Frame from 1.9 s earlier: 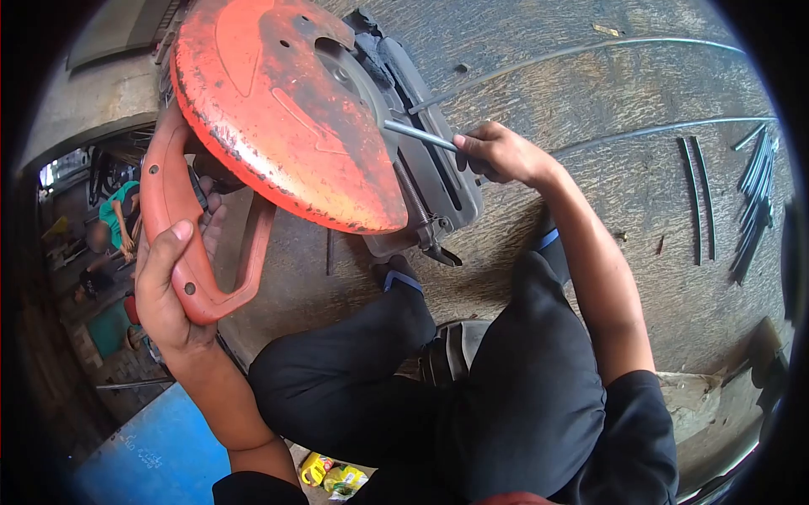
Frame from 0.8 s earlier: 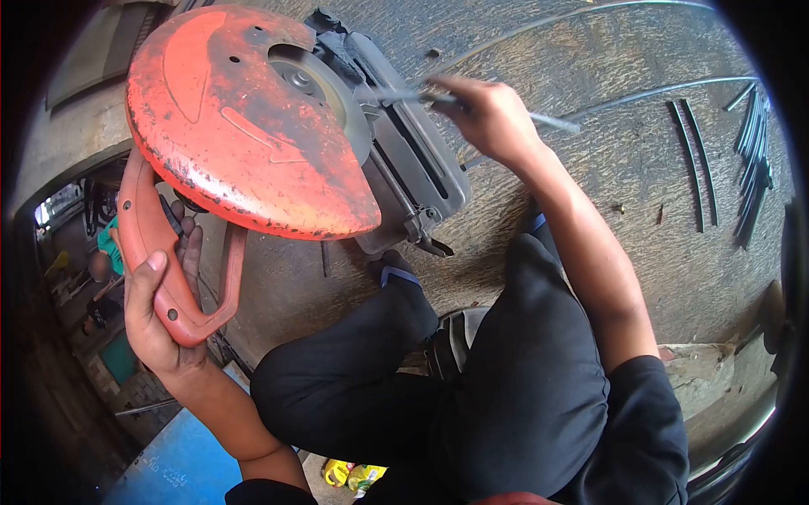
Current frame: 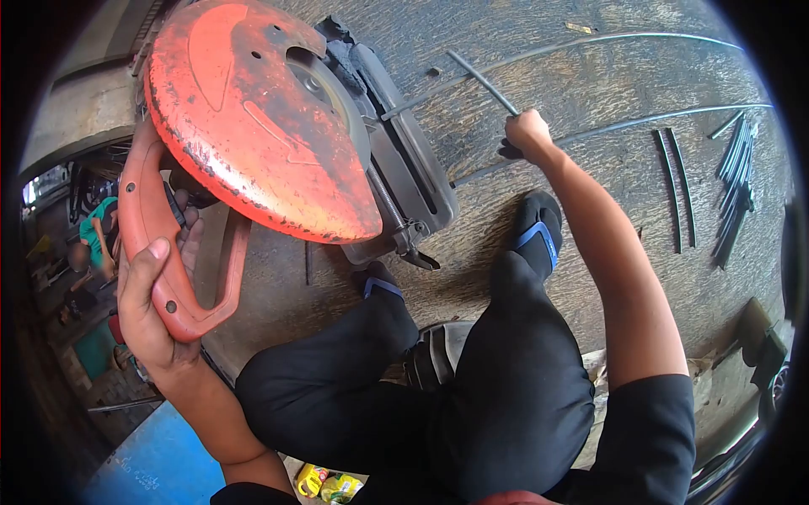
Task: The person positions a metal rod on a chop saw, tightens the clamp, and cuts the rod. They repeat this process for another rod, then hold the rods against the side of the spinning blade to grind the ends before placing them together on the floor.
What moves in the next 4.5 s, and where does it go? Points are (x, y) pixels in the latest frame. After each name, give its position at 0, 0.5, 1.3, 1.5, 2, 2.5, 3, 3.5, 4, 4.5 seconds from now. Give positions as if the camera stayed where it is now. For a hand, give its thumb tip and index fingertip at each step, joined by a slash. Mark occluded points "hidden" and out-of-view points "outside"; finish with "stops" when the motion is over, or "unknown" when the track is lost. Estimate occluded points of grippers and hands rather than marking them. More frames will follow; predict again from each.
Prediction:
short metal rod: (512, 111) (492, 116) (436, 171) (435, 177) (439, 171) (454, 162) (440, 175) (444, 169) (461, 165) (436, 186)
right hand: (509, 124)/(509, 130) (489, 126)/(487, 127) (416, 160)/(416, 185) (414, 166)/(417, 188) (418, 170)/(424, 173) (427, 158)/(427, 151) (416, 163)/(420, 183) (421, 170)/(425, 166) (432, 161)/(429, 153) (416, 171)/(413, 193)

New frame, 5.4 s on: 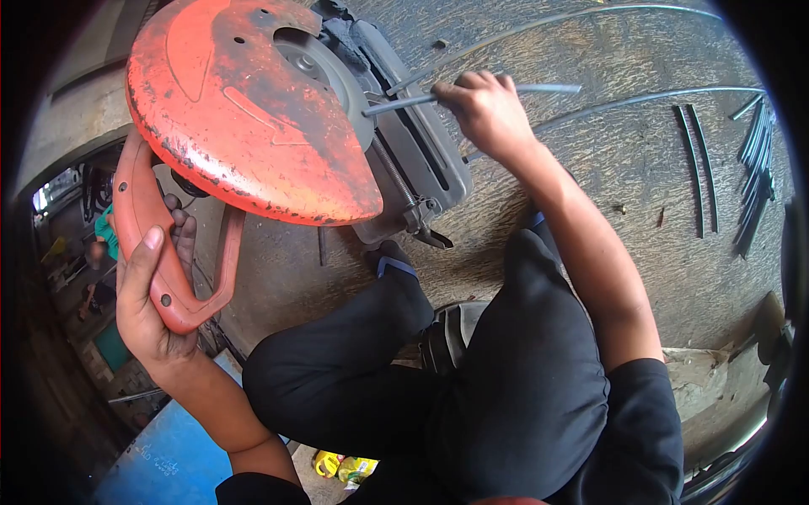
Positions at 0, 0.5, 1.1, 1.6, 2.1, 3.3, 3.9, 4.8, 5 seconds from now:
short metal rod: (473, 92) (457, 47) (470, 67) (455, 149) (444, 153) (439, 161) (457, 135) (449, 45) (441, 36)
right hand: (456, 100)/(439, 93) (438, 63)/(410, 56) (445, 86)/(432, 78) (429, 145)/(431, 142) (421, 154)/(429, 152) (412, 148)/(417, 165) (430, 131)/(424, 117) (429, 69)/(420, 69) (424, 64)/(416, 66)

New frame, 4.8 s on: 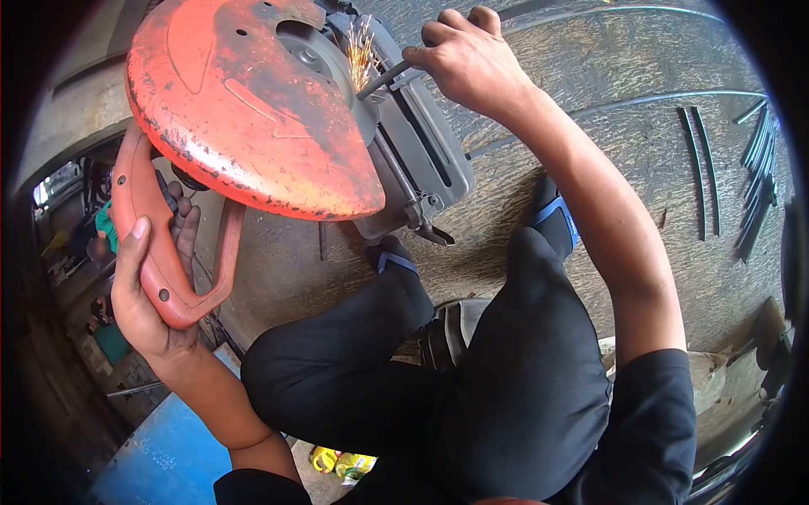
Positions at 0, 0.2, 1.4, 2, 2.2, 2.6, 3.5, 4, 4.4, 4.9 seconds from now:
red chop saw: (276, 120) (276, 120) (248, 321) stops
short metal rod: (455, 40) (447, 32) (94, 435) (99, 348) (103, 344) (125, 399) (289, 373) (316, 344) stops
left hand: (134, 218)/(150, 191) (136, 219)/(151, 189) (112, 457)/(88, 436) (101, 331)/(104, 307) (104, 336)/(107, 309) (121, 390)/(120, 375) (280, 378)/(285, 372) (317, 355)/(314, 356) stops
right hand: (434, 65)/(425, 64) (429, 60)/(421, 61) (102, 466)/(118, 458) (99, 413)/(100, 366) (98, 398)/(103, 356) (150, 426)/(145, 416) (289, 374)/(289, 367) (314, 345)/(314, 338) stops

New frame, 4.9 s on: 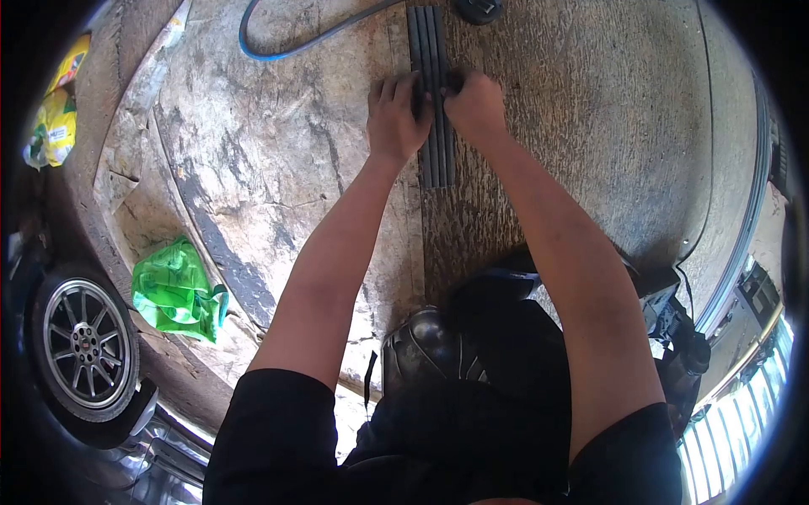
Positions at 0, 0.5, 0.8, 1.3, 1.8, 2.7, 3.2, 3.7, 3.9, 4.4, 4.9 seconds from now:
left hand: (426, 97)/(416, 74) (432, 104)/(421, 72) (433, 107)/(436, 75) (438, 113)/(438, 75) (436, 112)/(436, 78) (437, 115)/(438, 76) (437, 117)/(437, 75) (438, 116)/(437, 76) (438, 116)/(437, 76) (476, 123)/(455, 75) (669, 418)/(678, 426)
right hand: (448, 91)/(452, 77) (447, 99)/(452, 75) (446, 101)/(450, 75) (447, 103)/(452, 76) (448, 102)/(451, 76) (450, 101)/(452, 75) (448, 99)/(454, 75) (449, 100)/(453, 73) (454, 100)/(458, 75) (674, 220)/(675, 193) (609, 392)/(607, 387)

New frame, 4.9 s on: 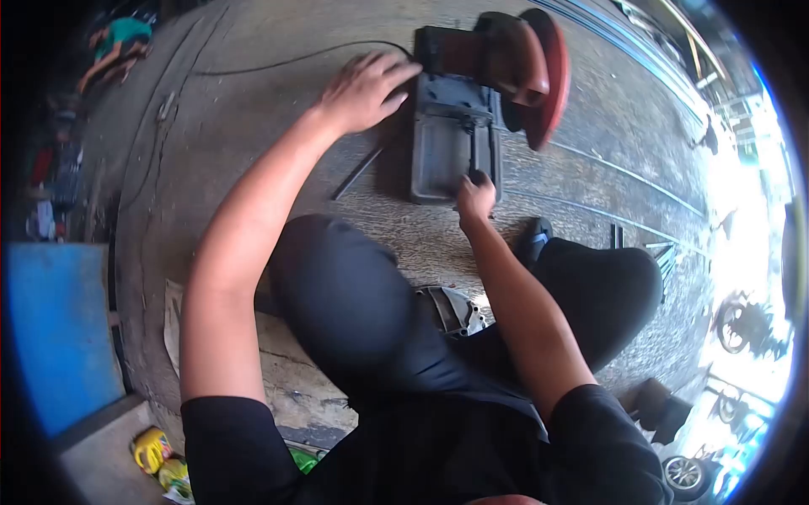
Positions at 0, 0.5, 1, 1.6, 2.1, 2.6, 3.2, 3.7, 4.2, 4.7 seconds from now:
red chop saw: (478, 88) (491, 102) (489, 105) (488, 107) (486, 105) (484, 107) (484, 95) (484, 86) (490, 86) (485, 81)
long metal rod: (619, 168) (619, 168) (619, 168) (619, 168) (619, 168) (619, 168) (619, 168) (619, 168) (596, 150) (587, 162)
left hand: (403, 103)/(418, 73) (546, 84)/(563, 63) (545, 71)/(563, 47) stops
right hand: (460, 176)/(469, 173) (449, 231)/(449, 235) (480, 208)/(489, 213) (481, 195)/(474, 202) (482, 193)/(473, 197) (479, 188)/(475, 199) (477, 199)/(474, 215) (494, 163)/(503, 157) (499, 131)/(497, 126) (546, 143)/(545, 141)

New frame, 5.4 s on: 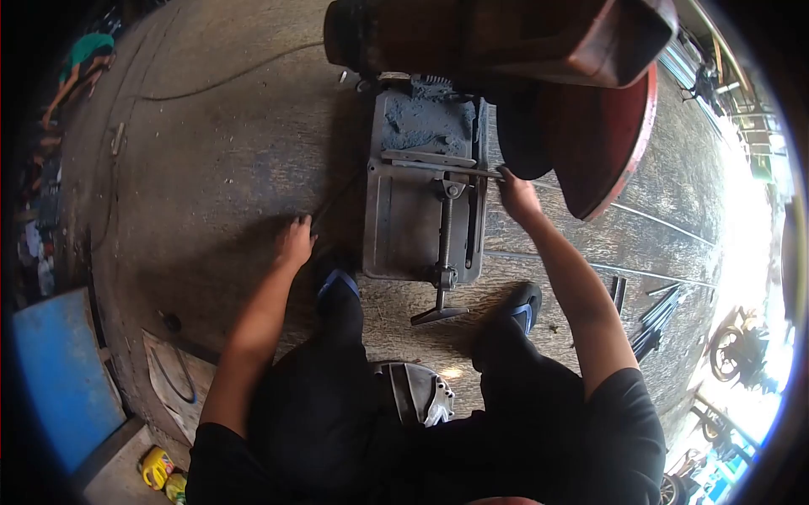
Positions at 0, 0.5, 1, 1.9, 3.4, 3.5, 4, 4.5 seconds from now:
short metal rod: (331, 205) (312, 224) (338, 180) (351, 174) (376, 167) (376, 168) (383, 168) (390, 168)
long metal rod: (569, 191) (556, 184) (521, 179) (533, 181) (509, 176) stops
left hand: (314, 234)/(308, 221) (315, 239)/(312, 233) (354, 180)/(354, 177) (338, 168)/(346, 170) (366, 162)/(364, 164) (365, 162)/(362, 163) (373, 163)/(369, 164) (378, 162)/(373, 163)
right hand: (506, 179)/(505, 166) (547, 184)/(551, 178) (493, 183)/(499, 167) (564, 184)/(558, 187) (534, 178)/(534, 175) (540, 172)/(536, 173) (530, 183)/(532, 179) (538, 186)/(538, 183)

